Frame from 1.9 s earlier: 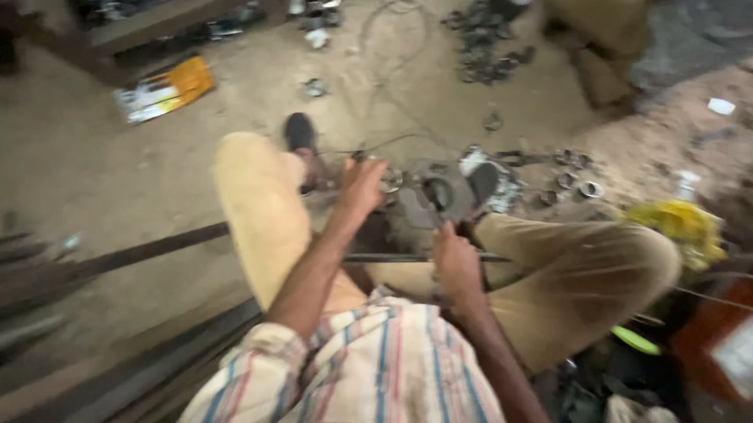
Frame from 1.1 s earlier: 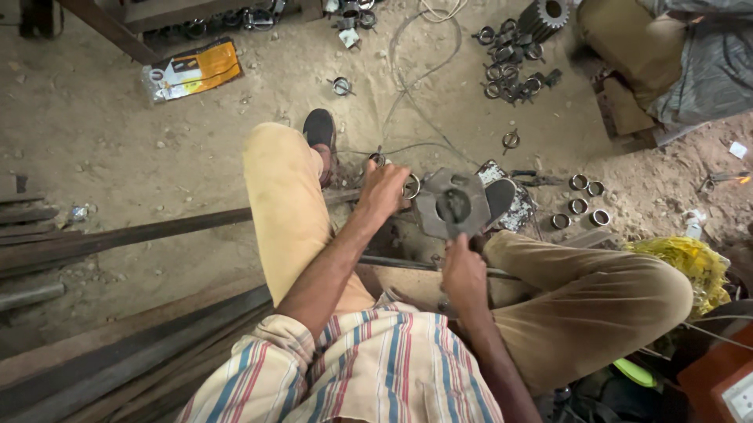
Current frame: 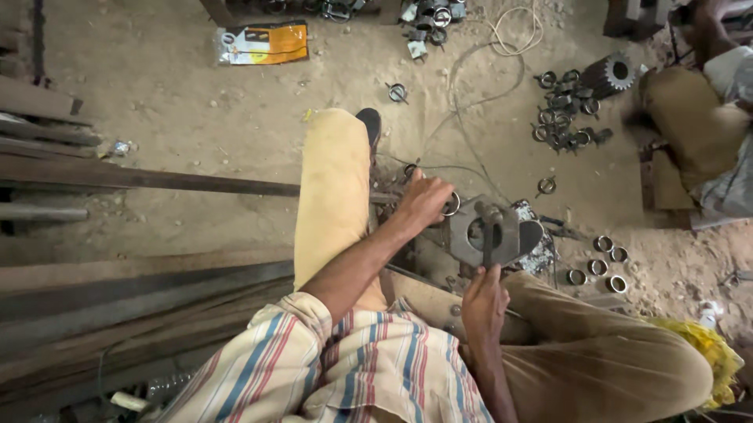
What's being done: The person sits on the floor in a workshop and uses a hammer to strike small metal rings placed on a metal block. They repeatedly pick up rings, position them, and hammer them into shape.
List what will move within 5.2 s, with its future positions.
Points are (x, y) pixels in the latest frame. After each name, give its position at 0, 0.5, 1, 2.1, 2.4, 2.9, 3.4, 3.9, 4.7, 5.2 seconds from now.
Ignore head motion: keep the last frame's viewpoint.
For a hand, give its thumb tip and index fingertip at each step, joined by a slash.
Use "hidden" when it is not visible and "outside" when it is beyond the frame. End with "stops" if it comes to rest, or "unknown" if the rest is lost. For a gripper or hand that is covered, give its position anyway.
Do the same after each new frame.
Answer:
ball-peen hammer: (487, 239) (477, 241) (483, 238) (478, 236) (475, 241) (481, 246) (484, 245) (507, 252) (508, 252) (496, 243)
metal ring clamp: (449, 203) (451, 204) (450, 201) (439, 188) (443, 194) (451, 203) (452, 205) (465, 200) (480, 225) (476, 228)
left hand: (440, 214)/(444, 197) (442, 205)/(447, 197) (439, 199)/(441, 194) (448, 184)/(435, 167) (452, 199)/(445, 185) (467, 202)/(448, 195) (469, 206)/(450, 195) (467, 217)/(470, 183) (476, 245)/(484, 211) (479, 248)/(483, 217)
right hand: (478, 271)/(483, 273) (476, 271)/(481, 274) (475, 264)/(480, 272) (471, 264)/(496, 254) (467, 271)/(491, 254) (463, 274)/(508, 258) (471, 276)/(509, 258) (495, 272)/(495, 274) (499, 273)/(502, 265) (487, 272)/(500, 263)

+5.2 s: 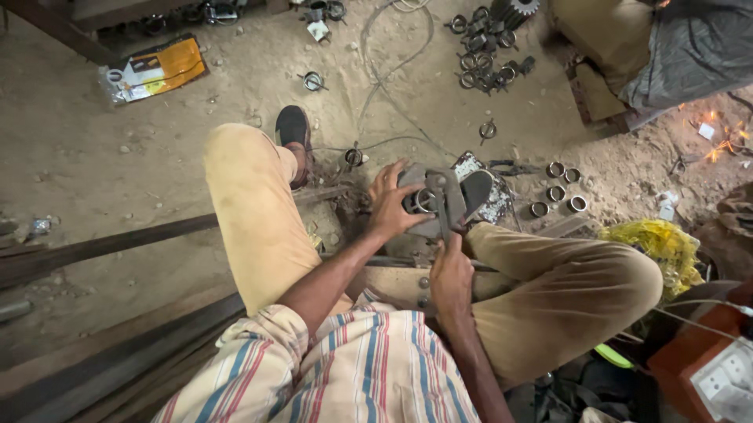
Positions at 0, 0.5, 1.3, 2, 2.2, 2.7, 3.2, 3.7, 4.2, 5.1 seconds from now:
ball-peen hammer: (444, 211) (459, 214) (469, 215) (436, 226) (436, 233) (445, 225) (441, 227) (440, 223) (449, 222) (448, 201)
metal ring clamp: (422, 201) (429, 199) (430, 197) (428, 198) (427, 198) (427, 198) (425, 199) (426, 193) (429, 192) (387, 145)
left hand: (431, 220)/(426, 188) (431, 219)/(428, 185) (431, 217)/(429, 184) (429, 220)/(427, 186) (428, 220)/(427, 186) (429, 217)/(428, 185) (429, 217)/(426, 186) (429, 212)/(428, 182) (434, 210)/(430, 179) (392, 167)/(384, 132)
right hand: (442, 242)/(453, 229) (454, 246)/(462, 240) (458, 252)/(463, 248) (437, 259)/(445, 256) (437, 260)/(444, 254) (440, 261)/(453, 241) (438, 261)/(445, 250) (436, 257)/(442, 253) (448, 249)/(454, 247) (462, 235)/(465, 216)

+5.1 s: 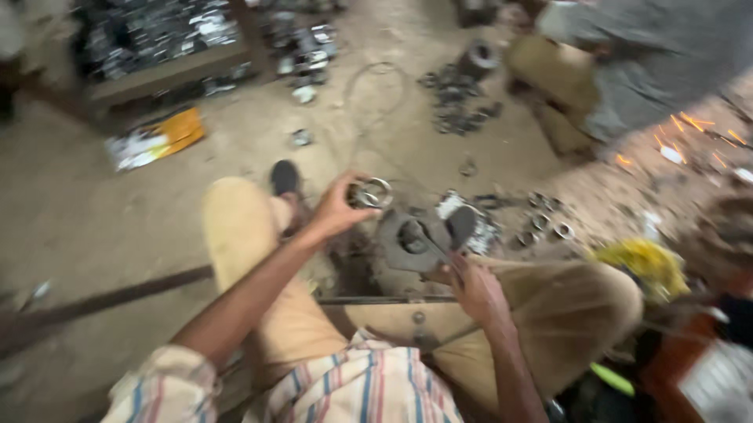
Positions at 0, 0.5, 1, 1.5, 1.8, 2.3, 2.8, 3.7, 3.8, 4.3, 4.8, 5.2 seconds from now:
ball-peen hammer: (433, 242) (417, 258) (423, 270) (422, 262) (422, 262) (421, 264) (421, 264) (419, 265) (421, 265) (422, 268) (428, 264) (424, 259)
metal ring clamp: (371, 193) (397, 224) (410, 228) (403, 227) (404, 229) (403, 226) (405, 228) (407, 228) (408, 228) (418, 224) (419, 226) (418, 202)
left hand: (376, 213)/(367, 181) (393, 238)/(393, 204) (410, 245)/(406, 204) (404, 244)/(392, 203) (402, 245)/(394, 207) (405, 241)/(398, 205) (404, 245)/(399, 209) (404, 244)/(401, 209) (406, 245)/(401, 208) (424, 246)/(415, 213) (421, 243)/(415, 210) (431, 216)/(414, 191)
right hand: (449, 274)/(451, 255) (434, 287)/(445, 258) (434, 296)/(453, 258) (439, 292)/(454, 257) (439, 293)/(453, 255) (438, 295)/(452, 257) (436, 296)/(453, 258) (435, 296)/(451, 257) (437, 295)/(451, 258) (435, 291)/(434, 260) (441, 290)/(443, 268) (439, 286)/(439, 267)

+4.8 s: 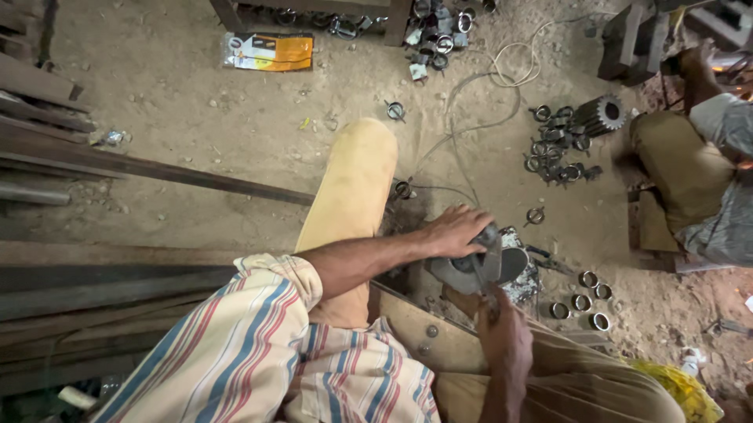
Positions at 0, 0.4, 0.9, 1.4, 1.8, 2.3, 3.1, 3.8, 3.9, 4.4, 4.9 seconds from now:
ball-peen hammer: (480, 275) (483, 267) (472, 270) (511, 266) stops
metal ring clamp: (486, 236) (498, 213) (490, 191) (480, 234) stops
left hand: (481, 253)/(489, 220) (506, 231)/(498, 202) (508, 198)/(489, 189) (480, 256)/(484, 223) (477, 259)/(485, 225) (478, 256)/(485, 226) stops
right hand: (484, 304)/(493, 285) (487, 299)/(494, 282) (480, 305)/(488, 289) (511, 307)/(521, 285) (513, 306)/(522, 280) (508, 312)/(515, 282) stops

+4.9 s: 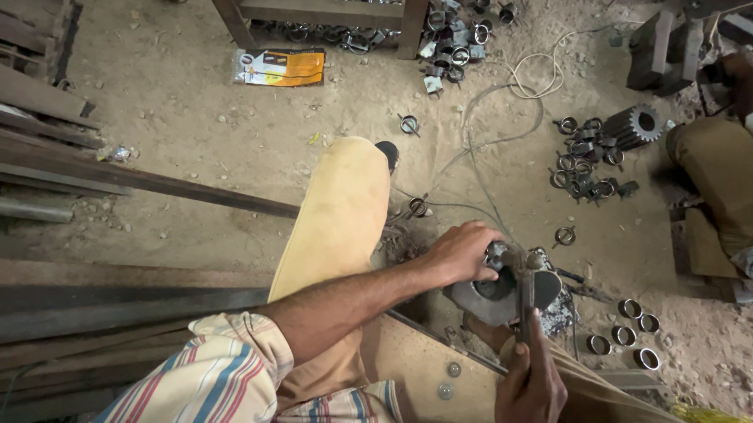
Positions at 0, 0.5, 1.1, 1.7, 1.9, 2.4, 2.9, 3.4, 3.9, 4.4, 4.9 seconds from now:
ball-peen hammer: (526, 290) (527, 291) (528, 291) (533, 292) (537, 292) (533, 292) (535, 293) (536, 293) (539, 297) (529, 303) (534, 304)
metal ring clamp: (494, 253) (495, 254) (494, 254) (498, 249) (497, 241) (496, 240) (494, 242) (493, 263) (502, 262) (507, 259) (502, 272)
left hand: (494, 278)/(500, 242) (495, 279)/(500, 241) (493, 278)/(499, 241) (505, 270)/(498, 231) (505, 264)/(486, 225) (493, 264)/(489, 212) (494, 269)/(491, 211) (483, 279)/(500, 246) (487, 286)/(511, 246) (488, 270)/(505, 261) (486, 273)/(506, 270)

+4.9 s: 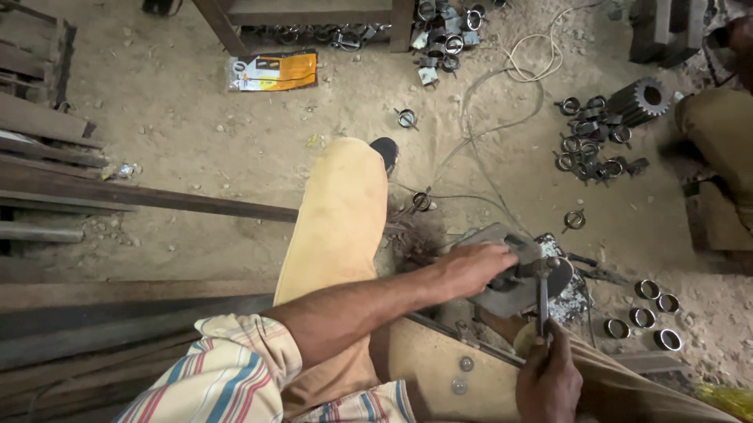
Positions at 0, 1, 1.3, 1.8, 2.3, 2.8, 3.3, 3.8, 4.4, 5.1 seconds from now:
ball-peen hammer: (542, 296) (550, 300) (550, 300) (552, 298) (542, 299) (559, 299) (543, 288) (531, 295) stops
left hand: (491, 268)/(511, 263) (501, 276)/(514, 260) (496, 273)/(522, 257) (501, 269)/(519, 267) (491, 267)/(516, 262) (495, 264)/(521, 254) (494, 259)/(519, 243) (494, 262)/(511, 249) (498, 271)/(510, 254) (494, 262)/(506, 251)
right hand: (542, 339)/(551, 318) (544, 340)/(546, 330) (543, 338)/(546, 333) (543, 342)/(553, 332) (537, 336)/(529, 331) (540, 331)/(560, 319) (527, 331)/(536, 327) (517, 337)/(535, 327) (519, 340)/(527, 332) (522, 341)/(530, 330)

